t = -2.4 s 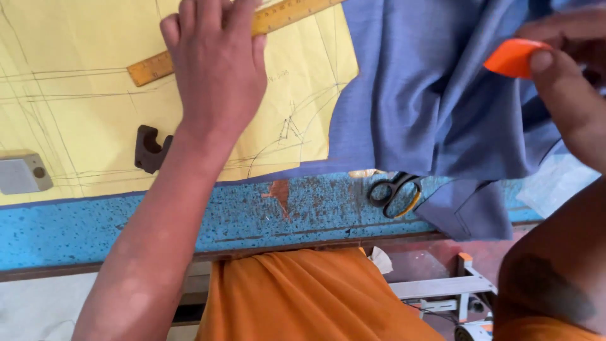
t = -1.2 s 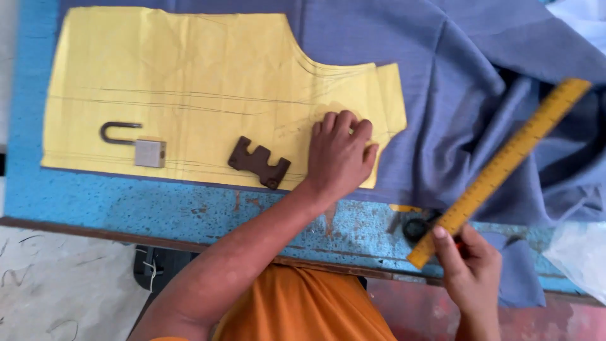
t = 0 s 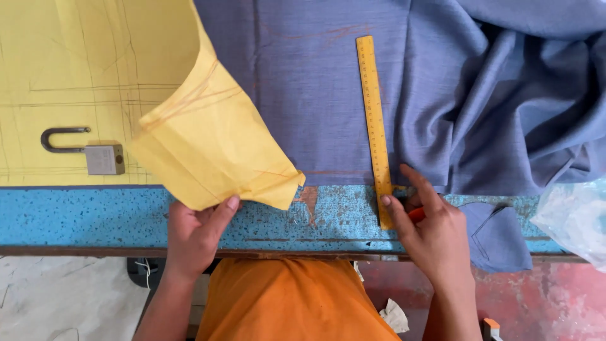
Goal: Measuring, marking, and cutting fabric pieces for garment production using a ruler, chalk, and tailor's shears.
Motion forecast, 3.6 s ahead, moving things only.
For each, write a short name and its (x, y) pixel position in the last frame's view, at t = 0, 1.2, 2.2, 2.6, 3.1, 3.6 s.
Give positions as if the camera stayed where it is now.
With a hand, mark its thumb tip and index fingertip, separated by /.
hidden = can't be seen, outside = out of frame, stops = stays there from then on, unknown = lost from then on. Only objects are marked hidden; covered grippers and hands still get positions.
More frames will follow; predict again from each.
yellow wooden ruler: (375, 133) (152, 242) stops
orange tailor's chalk: (417, 215) hidden hidden (143, 194) hidden hidden
yellow paper pattern: (118, 99) (110, 103) (40, 112) (40, 112) (119, 93) outside
open silver padlock: (95, 154) (95, 154) (97, 151) (107, 166) (231, 215) (168, 142)
dark notched metal weight: hidden (212, 171) (133, 232) stops
left hand: (235, 199)/(238, 181) (187, 174)/(185, 148) (92, 232)/(98, 220) (37, 181)/(50, 160) (151, 106)/(105, 55) outside
right hand: (388, 201)/(402, 171) (278, 153)/(283, 157) (115, 178)/(120, 141) (116, 191)/(136, 165) (255, 229)/(247, 226) (187, 161)/(197, 165)

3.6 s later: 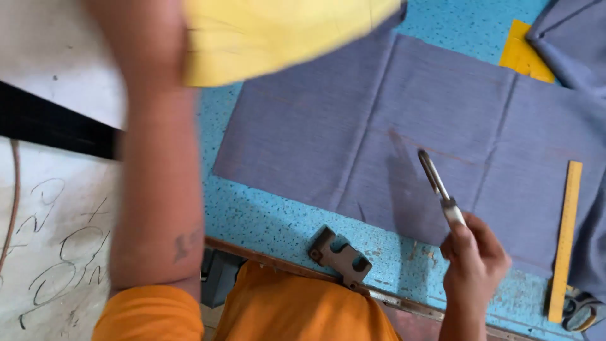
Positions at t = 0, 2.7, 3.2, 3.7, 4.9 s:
yellow wooden ruler: (565, 242) outside outside outside outside
yellow paper pattern: (284, 33) hidden outside outside hidden
open silver padlock: (449, 204) hidden (436, 181) stops
black tailor's shears: (580, 309) (580, 309) (580, 309) (580, 309) outside
right hand: (459, 225)/(457, 228) (605, 339)/outside outside outside outside

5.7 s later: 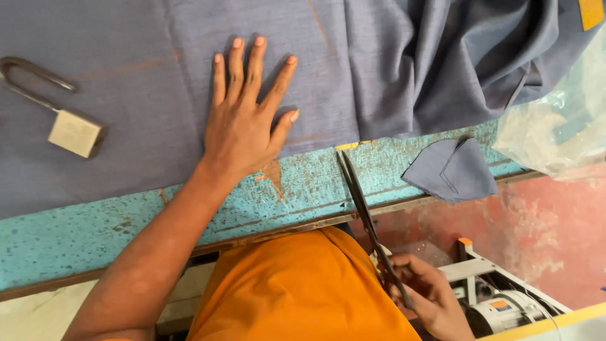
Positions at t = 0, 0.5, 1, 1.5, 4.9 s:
black tailor's shears: (367, 223) (350, 202) (348, 207) (345, 199) hidden
left hand: (299, 108)/(296, 60) (299, 110)/(292, 59) (300, 110)/(292, 59) (299, 110)/(293, 59) (314, 130)/(287, 72)
right hand: (398, 280)/(386, 270) (359, 255)/(357, 242) (351, 262)/(350, 244) (347, 252)/(347, 236) unknown

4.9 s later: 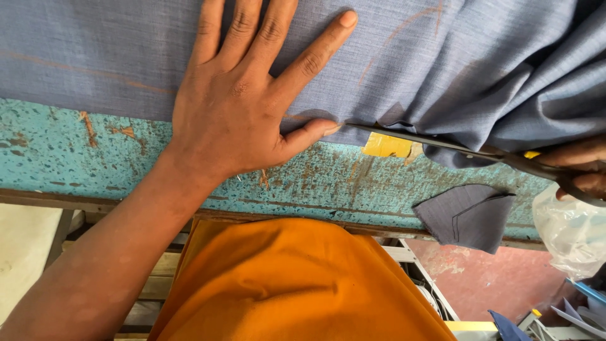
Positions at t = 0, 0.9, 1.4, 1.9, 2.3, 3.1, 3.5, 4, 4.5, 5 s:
black tailor's shears: hidden hidden (402, 201) (337, 207) (331, 201) (325, 185) (322, 186) (322, 172) (314, 151) (308, 139)
left hand: (345, 123)/(351, 18) (343, 122)/(346, 20) (323, 117)/(366, 20) (325, 124)/(388, 30) (323, 123)/(384, 28) (326, 121)/(385, 22) (347, 82)/outside (358, 56)/outside stops

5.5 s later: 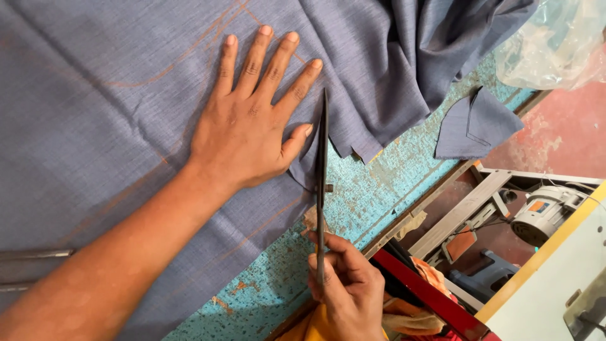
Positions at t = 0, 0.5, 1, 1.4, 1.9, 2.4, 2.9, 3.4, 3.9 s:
black tailor's shears: (321, 188) (312, 179) (307, 175) (307, 173) (308, 173) (311, 168) (314, 169) (436, 226) (502, 157)
left hand: (311, 129)/(321, 60) (309, 127)/(321, 58) (307, 125)/(320, 58) (308, 126)/(321, 59) (308, 125)/(322, 59) (307, 126)/(323, 58) (309, 126)/(324, 59) (323, 126)/(326, 64) (356, 133)/(354, 77)
right hand: (315, 255)/(311, 234) (302, 244)/(297, 227) (294, 241)/(291, 226) (294, 238)/(291, 225) (296, 237)/(290, 225) (297, 232)/(292, 220) (310, 237)/(303, 223) (483, 278)/(455, 268) (528, 201)/(507, 194)

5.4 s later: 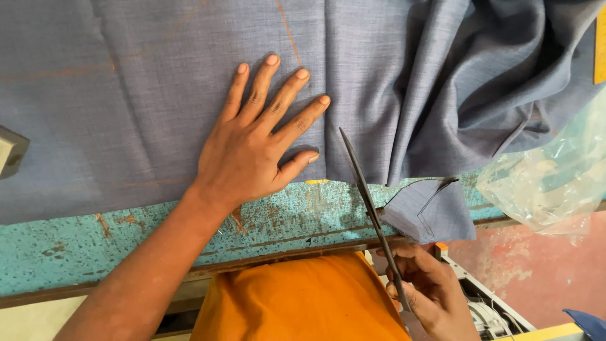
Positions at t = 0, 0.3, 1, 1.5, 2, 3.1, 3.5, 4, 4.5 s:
black tailor's shears: (373, 213) (373, 213) (369, 182) (364, 161) (357, 143) (346, 112) (334, 83) (319, 47) (322, 46)
left hand: (321, 151)/(328, 100) (321, 152)/(326, 96) (321, 152)/(311, 93) stops
right hand: (394, 276)/(383, 256) (393, 276)/(383, 259) (380, 248)/(377, 225) (382, 231)/(375, 210) (368, 215)/(365, 192) (364, 181)/(356, 162) (352, 157)/(345, 140) (334, 124)/(329, 112) (345, 119)/(336, 108)

